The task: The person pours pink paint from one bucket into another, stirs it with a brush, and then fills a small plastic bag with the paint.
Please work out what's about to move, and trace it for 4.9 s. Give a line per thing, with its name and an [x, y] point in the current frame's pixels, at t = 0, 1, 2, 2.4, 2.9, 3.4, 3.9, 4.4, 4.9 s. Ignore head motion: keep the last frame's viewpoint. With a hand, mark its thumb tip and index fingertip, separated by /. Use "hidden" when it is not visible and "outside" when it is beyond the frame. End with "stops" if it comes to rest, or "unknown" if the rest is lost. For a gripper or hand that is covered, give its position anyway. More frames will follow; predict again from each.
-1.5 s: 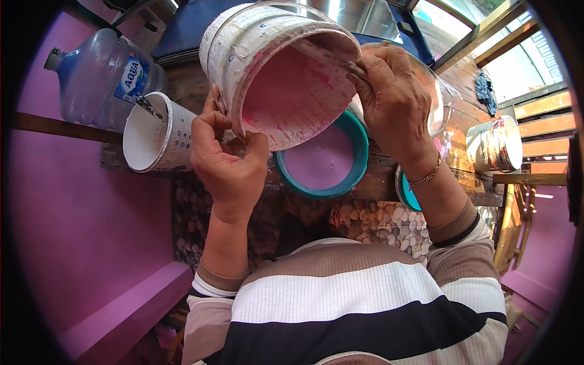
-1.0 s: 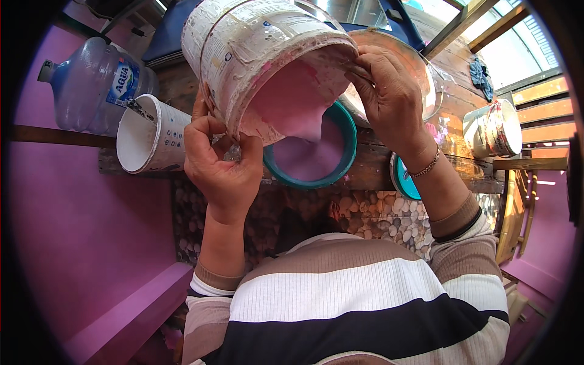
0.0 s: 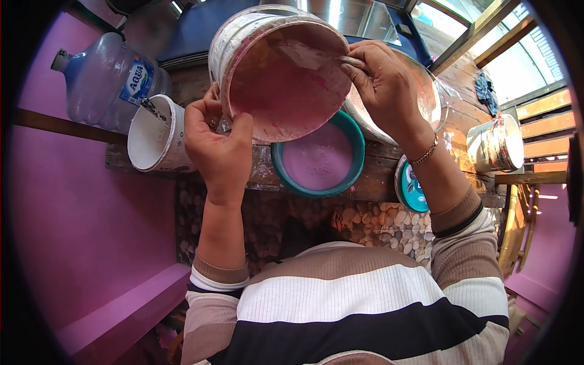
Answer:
white Avitex paint bucket: [280, 75] [234, 77] [189, 86] [149, 97] [156, 86] [170, 73] [178, 61] [155, 51] [153, 44]
white paintbrush with pale bristles: [312, 57] [206, 81] [364, 155] [313, 164] [302, 141] [275, 119] [269, 101] [262, 78] [252, 82]
small teal bucket: [318, 155] [318, 155] [318, 155] [318, 155] [309, 138] [279, 121] [230, 124] [231, 112] [231, 112]
left hand: [240, 111]/[221, 106] [188, 100]/[185, 99] [126, 148]/[132, 139] [83, 183]/[94, 166] [82, 163]/[90, 154] [92, 139]/[98, 133] [98, 124]/[105, 116] [82, 118]/[90, 110] [83, 116]/[95, 104]
right hand: [348, 68]/[350, 57] [303, 72]/[306, 59] [396, 173]/[395, 171] [356, 180]/[350, 187] [343, 152]/[347, 160] [312, 125]/[318, 131] [255, 107]/[262, 109] [285, 91]/[290, 99] [269, 78]/[270, 91]

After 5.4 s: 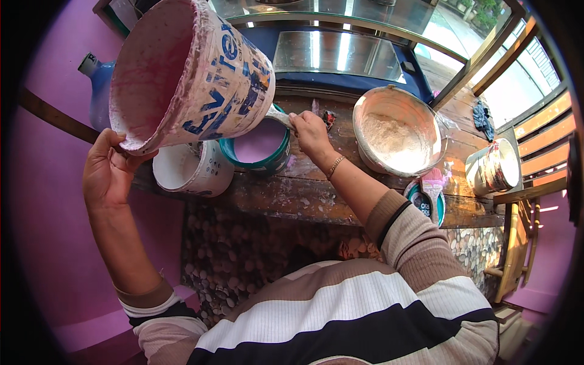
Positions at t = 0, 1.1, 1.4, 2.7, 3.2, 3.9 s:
white Avitex paint bucket: [190, 78] [309, 162] [368, 217] [361, 231] [397, 241] [437, 233]
white paintbrush with pale bristles: [278, 116] [265, 108] stops
round teal lid: [424, 203] [424, 203] [424, 203] [424, 203] [427, 210] [449, 216]
paintbrush with pink bristles: [433, 185] [433, 185] [433, 185] [433, 185] [434, 190] [449, 198]
left hand: [117, 132]/[125, 127] [195, 184]/[193, 164] [269, 227]/[264, 210] [297, 237]/[292, 228] [328, 234]/[324, 223] [378, 242]/[370, 234]
right hand: [290, 115]/[295, 127] [397, 206]/[395, 205] [431, 209]/[427, 209] [428, 233]/[423, 232] [421, 230]/[417, 225] [450, 230]/[449, 223]

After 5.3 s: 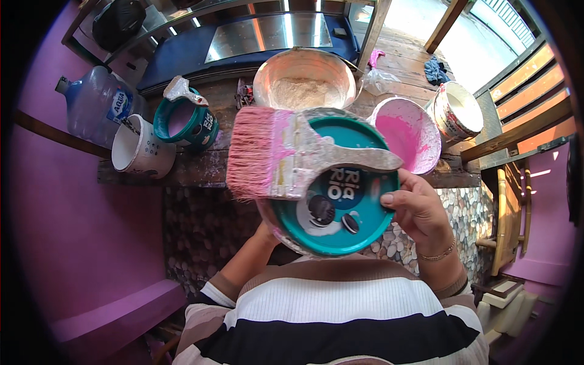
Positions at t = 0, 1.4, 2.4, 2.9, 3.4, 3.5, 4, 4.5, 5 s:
white Avitex paint bucket: [406, 135] [406, 135] [397, 135] [381, 131] stops
round teal lid: [330, 184] [258, 155] [258, 155] [258, 155] hidden hidden hidden hidden hidden
paintbrush with pink bristles: [297, 155] [239, 146] [239, 146] [239, 146] hidden hidden hidden hidden hidden
black plastic bag: hidden hidden hidden [369, 316] [369, 316] [369, 316] [369, 316] [357, 316] [399, 296]
left hand: [297, 180]/[298, 166] [282, 190]/[290, 197] [344, 148]/[349, 147] [362, 196]/[361, 200] [407, 233]/[404, 233] [404, 238]/[401, 238] [372, 229]/[366, 227] [366, 236]/[360, 233] [366, 236]/[361, 234]
right hand: [384, 198]/[373, 173] [388, 193]/[384, 192] [435, 154]/[413, 148] [415, 254]/[406, 254] [368, 307]/[363, 309] [364, 306]/[360, 309] [359, 315]/[350, 331] [338, 312]/[332, 321] [388, 273]/[385, 277]

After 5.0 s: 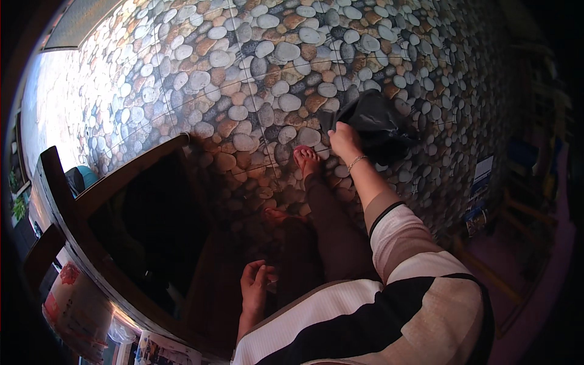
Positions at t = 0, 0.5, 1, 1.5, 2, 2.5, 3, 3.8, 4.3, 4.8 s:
black plastic bag: [376, 128] [253, 136] [247, 151] [244, 149] [258, 151] [252, 152] [248, 147] [229, 146] stops
small clear bag of pink paint: hidden hidden hidden hidden hidden hidden hidden [282, 179] [286, 241] [281, 329]
left hand: [264, 265]/[264, 261] [262, 213]/[252, 205] [217, 174]/[209, 175] [219, 161]/[217, 162] [262, 181]/[256, 168] [236, 170]/[227, 157] [227, 149]/[220, 141] [245, 177]/[225, 172] [246, 218]/[281, 202] [224, 299]/[273, 265]
right hand: [329, 132]/[336, 132] [269, 192]/[270, 187] [275, 173]/[279, 162] [260, 176]/[263, 173] [255, 162]/[251, 160] [261, 142]/[259, 136] [261, 139]/[260, 129] [300, 195]/[301, 176] [310, 268]/[299, 226] outside/[327, 348]

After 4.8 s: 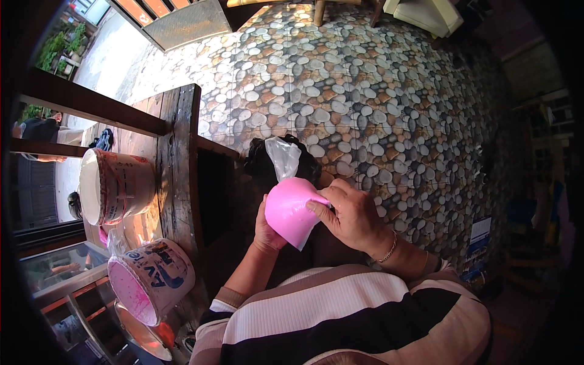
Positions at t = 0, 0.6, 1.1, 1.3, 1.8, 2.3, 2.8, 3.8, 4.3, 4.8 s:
small clear bag of pink paint: [293, 208] [298, 245] [327, 263] [335, 290] [308, 347] outside outside [199, 332] stops
left hand: [263, 193]/[295, 187] [269, 221]/[301, 209] [325, 280]/[329, 240] [339, 287]/[331, 257] [309, 333]/[296, 336] [244, 361]/[242, 364] [212, 362]/outside [193, 334]/[189, 336] stops
right hand: [309, 207]/[320, 195] [311, 251]/[318, 246] [333, 269]/[343, 261] [337, 289]/[336, 286] [302, 344]/[296, 346] [250, 364]/[235, 361] outside [194, 323]/[191, 324] [191, 332]/[188, 331] [188, 332]/[185, 330]

